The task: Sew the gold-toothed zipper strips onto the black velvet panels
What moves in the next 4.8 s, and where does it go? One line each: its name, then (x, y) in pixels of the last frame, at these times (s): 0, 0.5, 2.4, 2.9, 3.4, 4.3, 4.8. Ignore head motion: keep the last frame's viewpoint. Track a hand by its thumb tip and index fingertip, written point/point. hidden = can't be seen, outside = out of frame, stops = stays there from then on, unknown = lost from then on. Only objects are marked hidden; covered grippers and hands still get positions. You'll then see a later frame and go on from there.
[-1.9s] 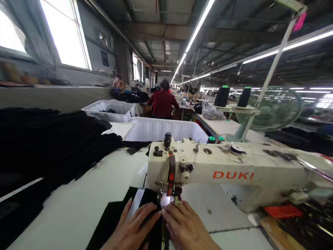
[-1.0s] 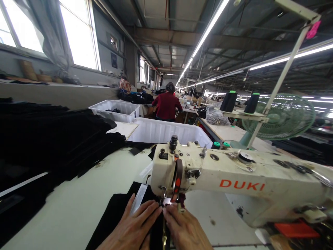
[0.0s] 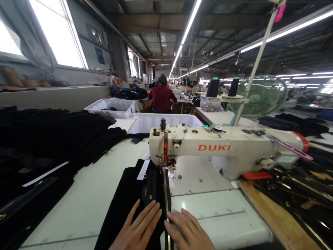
black velvet panel with white label: (133, 205) (133, 188) hidden hidden (135, 177) (134, 182) (133, 183)
gold-toothed zipper strip: (167, 205) (179, 180) (164, 194) (164, 188) (164, 182) (165, 186) (163, 185)
left hand: (146, 231)/(166, 217) (140, 187)/(141, 199) unknown
right hand: (175, 235)/(164, 225) (194, 172)/(188, 179) (169, 187)/(158, 183) (177, 184)/(171, 175) (170, 185)/(169, 176) (171, 176)/(168, 174) unknown

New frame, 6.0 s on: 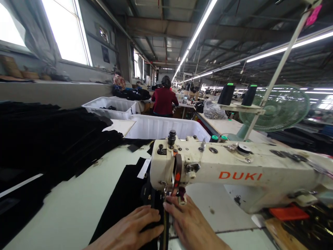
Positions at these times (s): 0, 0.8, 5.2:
black velvet panel with white label: (130, 200) (132, 185) (204, 224)
gold-toothed zipper strip: (165, 222) (164, 205) (166, 230)
left hand: outside/(171, 229) (153, 221)/(168, 212) outside/(166, 219)
right hand: (178, 222)/(161, 206) (173, 226)/(160, 216) (174, 223)/(162, 214)

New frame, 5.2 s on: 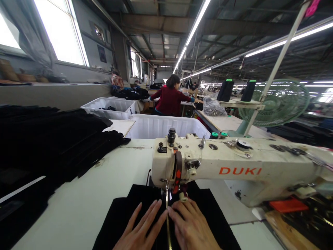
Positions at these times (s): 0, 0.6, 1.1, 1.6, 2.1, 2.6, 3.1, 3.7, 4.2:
black velvet panel with white label: (206, 219) (207, 220) (208, 219) (207, 218) (204, 211) (205, 211) (206, 218) (212, 249) outside
gold-toothed zipper strip: (169, 226) (168, 225) (168, 224) (168, 223) (168, 218) (168, 218) (170, 237) (169, 249) outside
plain black velvet panel: (130, 219) hidden hidden (131, 218) (131, 213) (132, 211) (131, 221) outside outside
right hand: (176, 219)/(165, 211) (176, 215)/(167, 209) (174, 216)/(166, 208) (174, 216)/(166, 210) (176, 207)/(166, 200) (178, 209)/(165, 198) (177, 209)/(166, 198) outside outside

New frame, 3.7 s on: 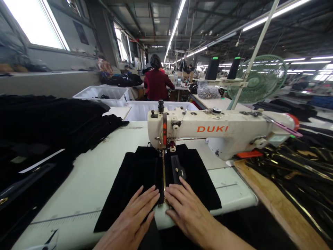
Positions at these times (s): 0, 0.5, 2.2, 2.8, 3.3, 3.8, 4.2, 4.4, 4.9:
black velvet panel with white label: (191, 177) (192, 178) (191, 179) (189, 167) (187, 159) (189, 157) (188, 153) (189, 152) (189, 150)
gold-toothed zipper strip: (164, 178) (164, 180) (164, 180) (163, 170) (162, 163) (161, 156) stops
plain black velvet panel: (133, 186) (132, 187) (133, 188) hidden hidden (137, 149) stops
left hand: (151, 211)/(162, 194) (148, 216)/(164, 199) (143, 219)/(168, 205) unknown
right hand: (167, 211)/(161, 195) (166, 204)/(164, 207) (168, 204)/(164, 204) unknown

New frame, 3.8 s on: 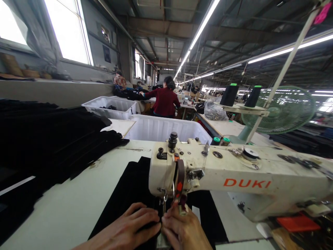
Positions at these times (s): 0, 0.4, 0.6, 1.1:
black velvet panel with white label: (204, 214) (202, 205) (203, 204) (204, 202)
plain black velvet panel: (130, 198) (130, 189) stops
left hand: (153, 248)/(169, 226) (151, 235)/(169, 214) (150, 237)/(167, 215) (147, 233)/(167, 216)
right hand: (162, 222)/(161, 225) (169, 213)/(164, 203) (170, 211)/(168, 200) (172, 203)/(169, 197)

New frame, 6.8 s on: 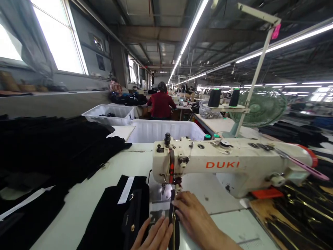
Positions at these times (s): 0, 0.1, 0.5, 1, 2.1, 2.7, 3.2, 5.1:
black velvet panel with white label: (119, 214) (119, 214) (125, 214) (138, 212) (135, 210) (136, 204) (136, 204) (135, 217)
gold-toothed zipper strip: (174, 222) (173, 221) (167, 219) (170, 225) (169, 219) (168, 214) (168, 214) (181, 223)
right hand: (180, 211)/(171, 206) (176, 214)/(165, 209) (171, 220)/(163, 212) (168, 222)/(163, 210) (171, 213)/(165, 205) (166, 208)/(163, 197) (168, 208)/(163, 197) outside

